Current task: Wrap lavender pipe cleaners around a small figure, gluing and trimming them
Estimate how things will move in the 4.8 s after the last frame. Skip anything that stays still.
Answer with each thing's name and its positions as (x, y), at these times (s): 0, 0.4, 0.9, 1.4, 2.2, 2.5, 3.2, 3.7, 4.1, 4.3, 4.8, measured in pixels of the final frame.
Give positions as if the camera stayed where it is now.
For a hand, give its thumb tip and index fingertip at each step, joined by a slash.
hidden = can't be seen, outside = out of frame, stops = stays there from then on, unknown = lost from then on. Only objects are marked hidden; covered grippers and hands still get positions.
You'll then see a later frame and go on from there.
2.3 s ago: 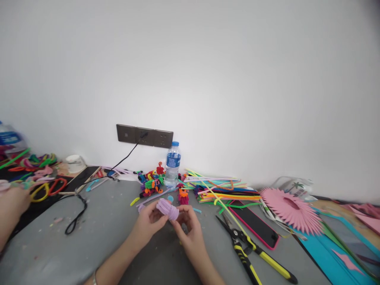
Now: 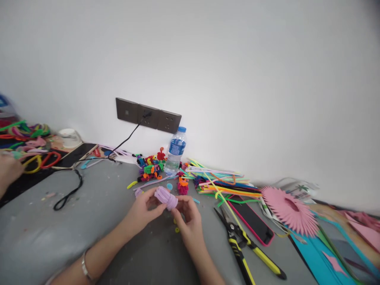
right hand: (173, 207)/(175, 201) (172, 208)/(174, 201) (173, 208)/(175, 201) (173, 209)/(175, 201) (173, 208)/(174, 200) (173, 208)/(175, 200) (173, 208)/(177, 197) (174, 208)/(177, 198) (174, 207)/(176, 197) (174, 207)/(175, 195) (179, 205)/(177, 194)

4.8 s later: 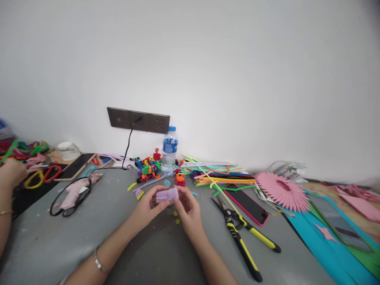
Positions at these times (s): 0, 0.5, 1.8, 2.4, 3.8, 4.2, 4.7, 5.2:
lavender pipe cleaner figure: (167, 196) (173, 196) (157, 181) (158, 182) (149, 178) (153, 180) (155, 181) (157, 183)
long lavender pipe cleaner: hidden hidden (214, 163) (274, 136) (195, 184) (199, 186) (197, 185) (196, 185)
left hand: (169, 200)/(168, 190) (172, 206)/(171, 196) (161, 189)/(163, 185) (162, 190)/(165, 186) (153, 182)/(157, 180) (156, 185)/(161, 185) (159, 187)/(161, 185) (159, 187)/(164, 189)
right hand: (175, 197)/(174, 188) (181, 194)/(178, 186) (208, 165)/(204, 166) (258, 125)/(262, 140) (180, 182)/(180, 187) (179, 183)/(179, 188) (179, 182)/(180, 189) (174, 187)/(173, 188)

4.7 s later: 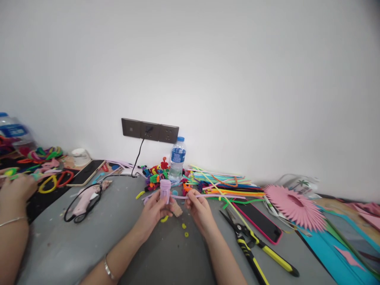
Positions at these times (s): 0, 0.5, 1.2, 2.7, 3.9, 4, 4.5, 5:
lavender pipe cleaner figure: (165, 190) (167, 192) (167, 195) (169, 199) (173, 208) (177, 213) (181, 222) (174, 218)
long lavender pipe cleaner: (207, 196) (206, 196) (208, 198) (213, 204) (206, 186) (207, 188) (204, 185) (197, 179)
left hand: (170, 196)/(171, 195) (170, 197)/(173, 198) (173, 200)/(174, 202) (169, 199)/(172, 210) (169, 205)/(171, 220) (175, 211)/(173, 227) (181, 221)/(178, 232) (179, 219)/(176, 226)
right hand: (189, 192)/(189, 199) (184, 196)/(182, 198) (186, 197)/(186, 200) (178, 201)/(184, 207) (183, 198)/(183, 199) (183, 199)/(183, 199) (179, 203)/(179, 201) (175, 205)/(174, 204)

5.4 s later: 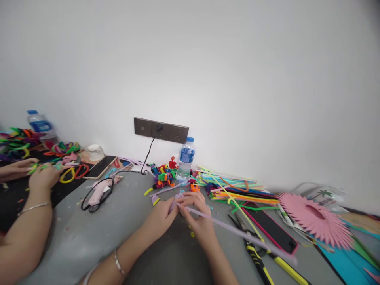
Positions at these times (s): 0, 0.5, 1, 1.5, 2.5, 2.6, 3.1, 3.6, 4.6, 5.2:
long lavender pipe cleaner: (232, 229) (217, 219) (218, 215) (219, 215) (218, 201) (218, 201) (219, 187) (219, 203) (212, 245) (210, 250)
left hand: (180, 203)/(182, 210) (178, 197)/(179, 207) (178, 199)/(184, 207) (173, 195)/(178, 216) (181, 198)/(185, 192) (181, 199)/(186, 193) (183, 202)/(187, 194) (184, 202)/(185, 201) (181, 198)/(179, 207) (182, 200)/(181, 204)
right hand: (180, 205)/(180, 208) (182, 202)/(182, 206) (182, 204)/(185, 208) (181, 204)/(183, 207) (186, 200)/(188, 198) (186, 200)/(187, 199) (185, 200)/(188, 199) (185, 201)/(186, 202) (184, 205)/(185, 206) (184, 203)/(184, 208)

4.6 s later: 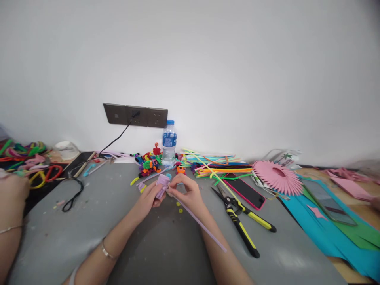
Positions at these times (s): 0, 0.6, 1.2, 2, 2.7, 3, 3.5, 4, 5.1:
long lavender pipe cleaner: (195, 218) (193, 223) (191, 225) (192, 214) (194, 219) (193, 221) (167, 223) (167, 222) (168, 226)
left hand: (164, 183)/(164, 192) (165, 184)/(166, 188) (165, 184)/(169, 188) (160, 180)/(164, 179) (163, 182)/(165, 176) (164, 182)/(163, 180) (165, 184)/(165, 185) (167, 186)/(168, 183) (170, 196)/(167, 184)
right hand: (167, 189)/(169, 190) (168, 186)/(169, 191) (172, 183)/(172, 187) (168, 186)/(169, 185) (168, 187)/(174, 183) (168, 187)/(171, 182) (169, 189)/(163, 185) (168, 188)/(165, 186) (166, 190)/(163, 189)

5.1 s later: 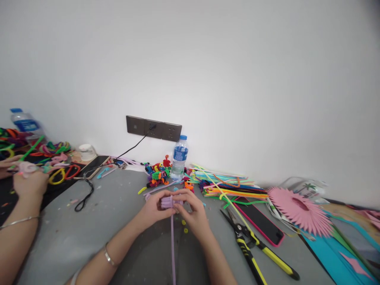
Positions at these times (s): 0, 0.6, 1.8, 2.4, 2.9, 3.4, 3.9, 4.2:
lavender pipe cleaner figure: (170, 203) (170, 199) stops
left hand: (177, 210)/(175, 197) (172, 205)/(173, 195) (170, 202)/(170, 192) (169, 201)/(170, 191) (169, 203)/(171, 193) (170, 203)/(172, 194) stops
right hand: (174, 203)/(171, 202) (176, 201)/(173, 193) (179, 197)/(177, 189) (176, 200)/(175, 189) (174, 201)/(176, 187) (175, 201)/(171, 199) (176, 201)/(174, 202) (177, 200)/(176, 204)

